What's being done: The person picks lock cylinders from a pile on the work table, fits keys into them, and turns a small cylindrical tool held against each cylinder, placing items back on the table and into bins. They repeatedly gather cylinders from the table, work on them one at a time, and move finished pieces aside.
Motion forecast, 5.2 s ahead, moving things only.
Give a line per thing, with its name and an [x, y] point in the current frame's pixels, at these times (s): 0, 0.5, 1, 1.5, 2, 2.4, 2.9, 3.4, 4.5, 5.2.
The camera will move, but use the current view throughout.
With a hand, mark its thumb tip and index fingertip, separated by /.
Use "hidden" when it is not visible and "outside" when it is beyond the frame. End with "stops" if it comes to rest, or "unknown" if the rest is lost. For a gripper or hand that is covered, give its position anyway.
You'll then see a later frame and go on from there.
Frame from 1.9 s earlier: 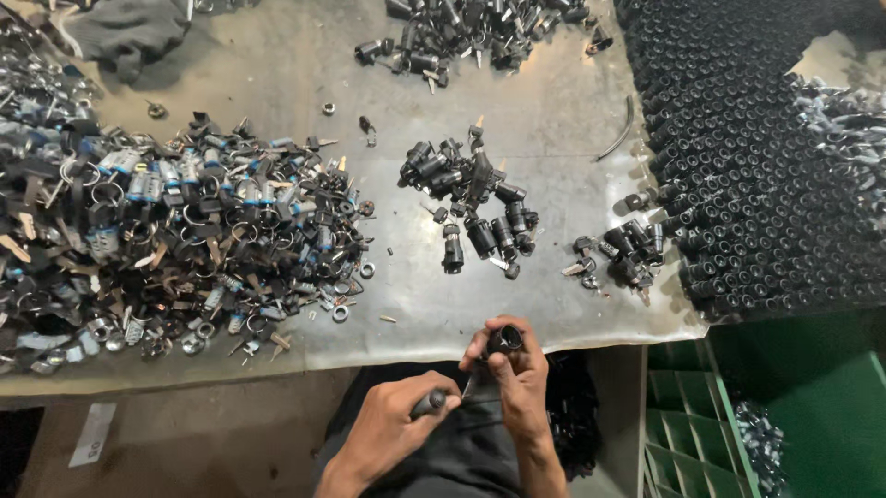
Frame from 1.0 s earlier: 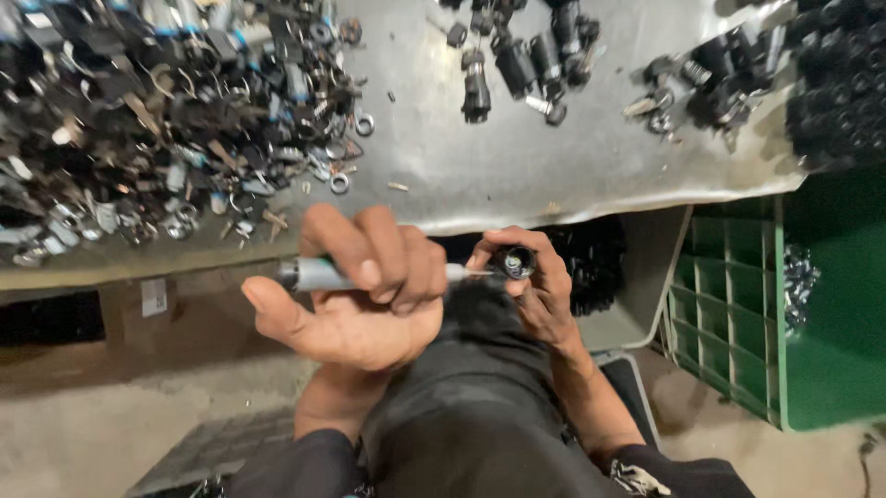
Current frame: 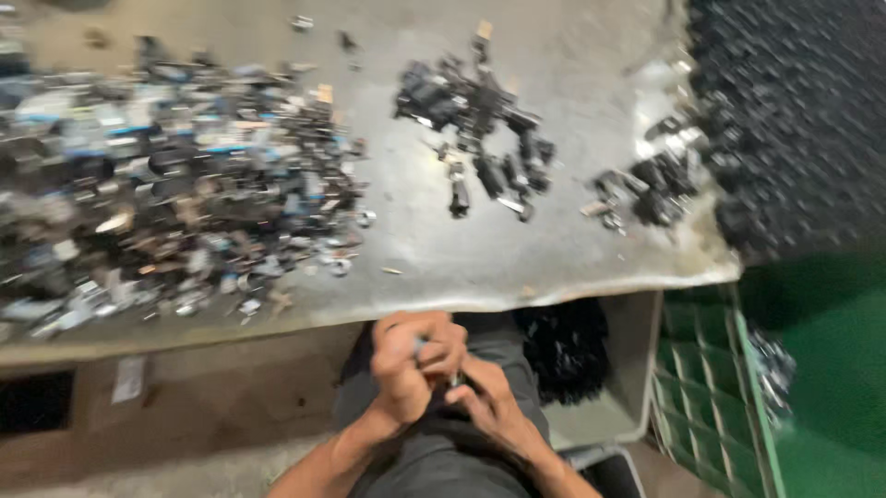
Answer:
grey-handled screwdriver: [421, 347] [372, 357] [365, 370] [328, 377] [363, 387] [385, 376] [397, 414] hidden hidden hidden
black lock cylinder: [457, 380] [441, 380] [446, 379] [470, 372] [483, 390] [489, 397] [494, 389] [487, 428] hidden hidden
left hand: [415, 328]/[416, 360] [336, 342]/[382, 363] [334, 374]/[386, 371] [271, 401]/[353, 381] [313, 415]/[395, 391] [356, 391]/[423, 386] [377, 420]/[429, 419] [425, 331]/[436, 376] [395, 354]/[425, 399] [327, 448]/[367, 485]
right hand: [450, 391]/[449, 369] [434, 399]/[431, 366] [438, 397]/[435, 362] [477, 391]/[449, 358] [488, 415]/[463, 376] [488, 423]/[466, 402] [478, 399]/[471, 380] [492, 447]/[481, 402] [487, 457]/[479, 427] [489, 453]/[483, 430]

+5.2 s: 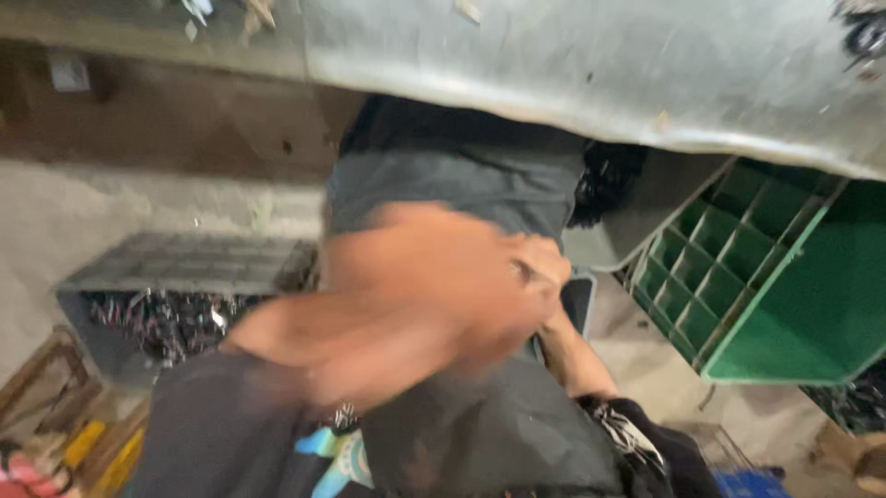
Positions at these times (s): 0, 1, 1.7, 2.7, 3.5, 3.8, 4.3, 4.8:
grey-handled screwdriver: hidden [438, 282] [426, 292] [447, 269] [461, 183] [490, 203] [419, 318] [477, 288]
black lock cylinder: hidden hidden hidden [511, 257] [473, 216] [492, 225] [525, 241] hidden
left hand: [347, 334]/[391, 354] [353, 342]/[408, 326] [325, 371]/[398, 336] [399, 294]/[442, 284] [444, 149]/[449, 208] [483, 161]/[463, 212] [376, 372]/[434, 321] [418, 396]/[462, 329]
right hand: [501, 278]/[497, 249] [468, 296]/[468, 262] [474, 294]/[465, 255] [508, 259]/[491, 234] [490, 225]/[461, 205] [470, 226]/[463, 213] [529, 255]/[500, 221] [464, 238]/[462, 233]

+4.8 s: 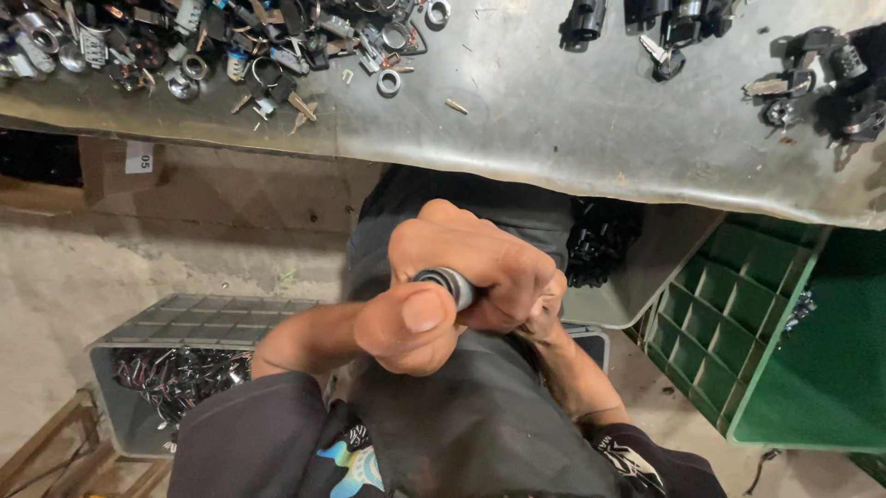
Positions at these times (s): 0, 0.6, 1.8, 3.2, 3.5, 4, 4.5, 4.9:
grey-handled screwdriver: [448, 288] hidden hidden [363, 347] [312, 327] [346, 333] [480, 229] [408, 208]
black lock cylinder: hidden hidden hidden [517, 303] [521, 310] [519, 292] [557, 228] [435, 179]
left hand: [399, 341]/[445, 333] [537, 286]/[512, 289] [526, 248]/[503, 290] [434, 327]/[440, 352] [282, 322]/[374, 345] [417, 330]/[408, 311] [509, 225]/[523, 189] [456, 201]/[473, 188]
right hand: [463, 285]/[463, 283] [496, 294]/[491, 289] [501, 311]/[495, 299] [472, 333]/[470, 311] [506, 319]/[497, 301] [541, 313]/[498, 268] [578, 258]/[543, 219] [619, 294]/[617, 196]

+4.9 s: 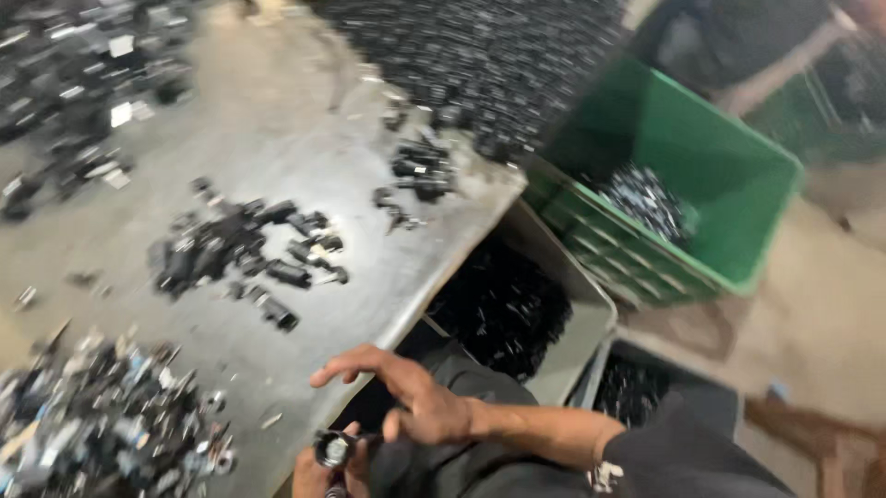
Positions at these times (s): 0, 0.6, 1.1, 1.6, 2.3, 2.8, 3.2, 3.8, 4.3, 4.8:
grey-handled screwdriver: [336, 490] hidden hidden hidden [347, 475] [342, 481] [378, 472] [369, 466] [375, 467] [426, 435]
black lock cylinder: [332, 450] [343, 395] [340, 401] [354, 409] [368, 413] [378, 412] [409, 411] [390, 395] [502, 350] [611, 382]
left hand: [361, 441]/[362, 420] [371, 407]/[370, 398] [365, 401]/[364, 388] [365, 401]/[364, 383] [363, 422]/[361, 396] [364, 434]/[359, 409] [407, 436]/[401, 438] [386, 428]/[383, 419] [397, 424]/[397, 424] [437, 409]/[433, 407]
right hand: [393, 422]/[343, 378] [414, 352]/[385, 334] [395, 390]/[371, 355] [389, 421]/[351, 402] [391, 416]/[363, 423] [399, 412]/[362, 406] [403, 427]/[383, 417] [396, 396]/[378, 387] [499, 345]/[488, 333] [578, 369]/[599, 350]

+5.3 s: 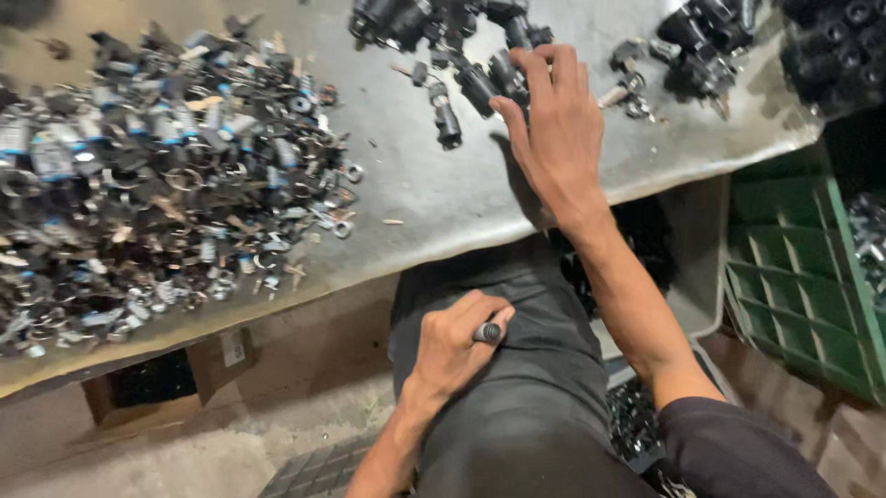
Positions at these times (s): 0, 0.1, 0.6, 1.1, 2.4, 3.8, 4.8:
grey-handled screwdriver: [486, 332] [471, 332] [475, 316] [425, 261] hidden hidden [505, 316]
bunch of black lock cylinders with keys: [515, 62] [511, 59] [522, 88] [505, 121] [543, 249] [624, 148] [591, 277]
second bunch of black lock cylinders with keys: [386, 17] [386, 17] [386, 17] [386, 17] outside [392, 105] [528, 306]
black lock cylinder with key: [476, 87] [476, 87] [486, 119] [503, 119] [503, 119] [503, 119] hidden
left hand: [508, 313]/[503, 309] [496, 309]/[490, 305] [495, 297]/[489, 294] [446, 237]/[445, 222] [408, 5]/outside [413, 121]/[389, 64] [508, 328]/[531, 273]
right hand: [501, 110]/[520, 68] [490, 98]/[513, 55] [503, 109]/[514, 41] [510, 149]/[508, 107] [493, 251]/[513, 236] [572, 136]/[600, 120] [566, 290]/[559, 257]

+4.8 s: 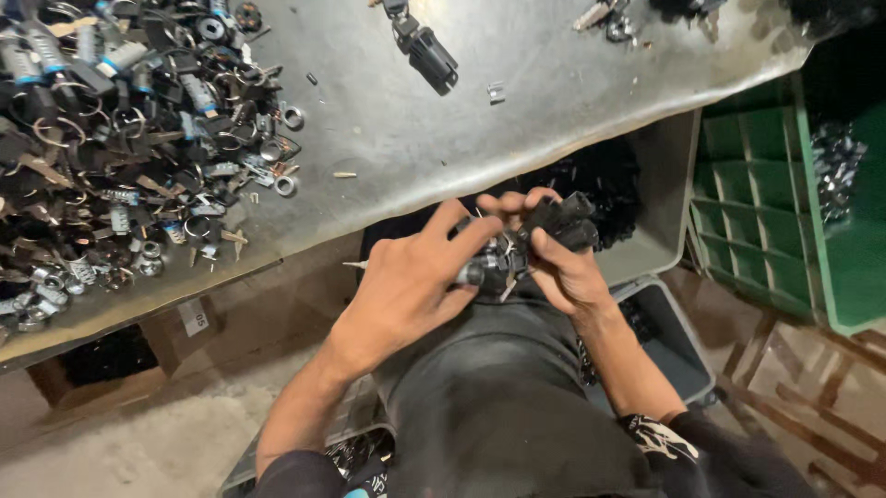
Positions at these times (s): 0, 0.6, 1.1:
grey-handled screwdriver: [469, 274] [493, 256] [500, 257]
bunch of black lock cylinders with keys: [561, 224] [563, 264] [686, 371]
second bunch of black lock cylinders with keys: [494, 259] [520, 268] [665, 362]
left hand: [474, 286]/[496, 224] [507, 282]/[526, 211] [523, 263]/[525, 241]
right hand: [534, 240]/[526, 204] [532, 283]/[543, 245] [659, 337]/[676, 340]

